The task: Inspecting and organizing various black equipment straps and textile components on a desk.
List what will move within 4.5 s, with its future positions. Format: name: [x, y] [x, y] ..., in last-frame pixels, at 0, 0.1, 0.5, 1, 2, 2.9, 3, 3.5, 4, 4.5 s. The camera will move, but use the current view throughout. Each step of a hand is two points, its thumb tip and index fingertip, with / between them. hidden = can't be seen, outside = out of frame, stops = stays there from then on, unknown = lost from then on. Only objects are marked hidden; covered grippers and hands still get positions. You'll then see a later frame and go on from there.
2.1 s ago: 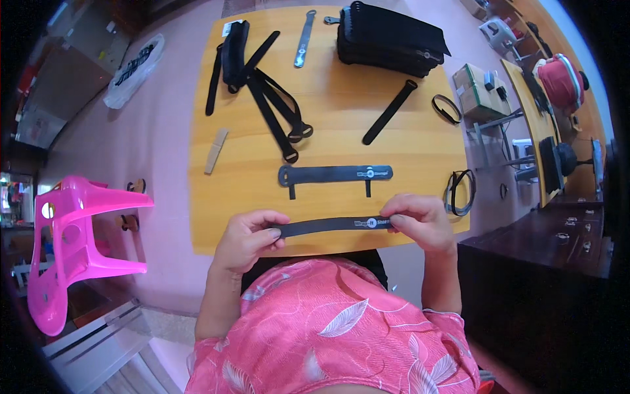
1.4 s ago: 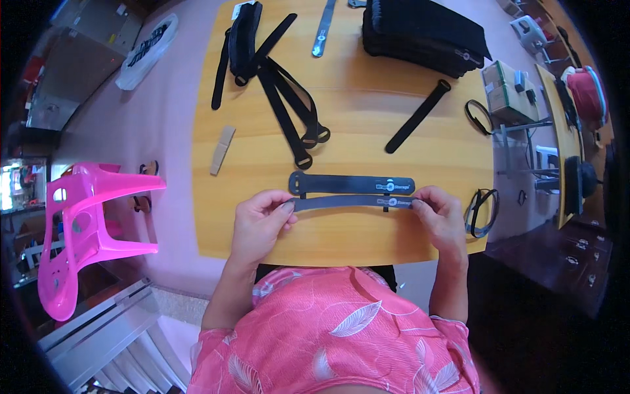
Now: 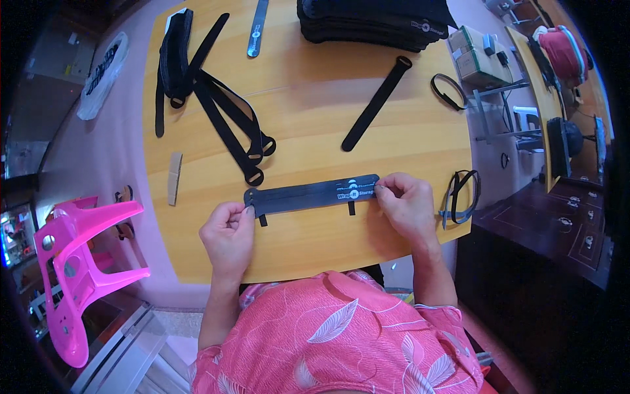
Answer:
black hook-and-loop strap with white logo: [378, 102] [378, 102] [378, 102] [378, 102] [378, 102] [378, 102] [378, 102] [396, 107] [286, 278] [303, 232]
left hand: [250, 210]/[247, 210] [250, 210]/[247, 211] [249, 211]/[246, 216] [248, 209]/[245, 214] [245, 212]/[229, 204] [273, 237]/[264, 208] [272, 238]/[263, 208] [276, 252]/[272, 237] [258, 277]/[266, 235] [247, 244]/[250, 237]
right hand: [381, 189]/[380, 189] [381, 189]/[380, 189] [380, 188]/[380, 189] [380, 187]/[382, 188] [384, 184]/[394, 176] [360, 220]/[373, 184] [370, 219]/[383, 185] [355, 147]/[363, 138] [376, 287]/[361, 285] [377, 226]/[377, 220]

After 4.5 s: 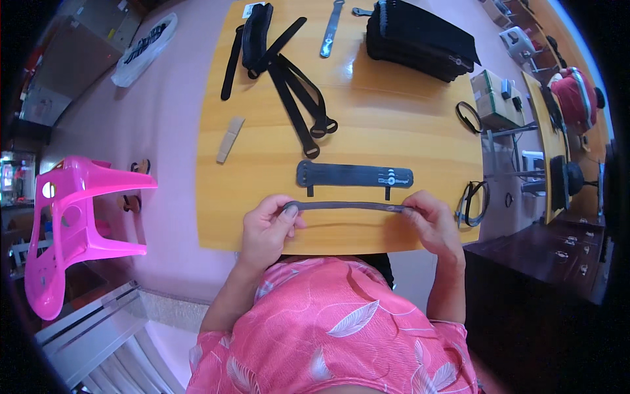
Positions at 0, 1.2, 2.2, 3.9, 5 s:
black hook-and-loop strap with white logo: [346, 205] [354, 186] stops
black hook-and-loop strap with loop end: [309, 84] [309, 84] [309, 84] [309, 84] [306, 68]
left hand: [292, 209]/[296, 203] [297, 188]/[295, 185] [295, 188]/[292, 185] [328, 219]/[316, 179] [299, 94]/[296, 78]
right hand: [406, 213]/[406, 208] [412, 186]/[411, 189] [411, 187]/[409, 188] [385, 210]/[407, 176] [314, 71]/[314, 74]

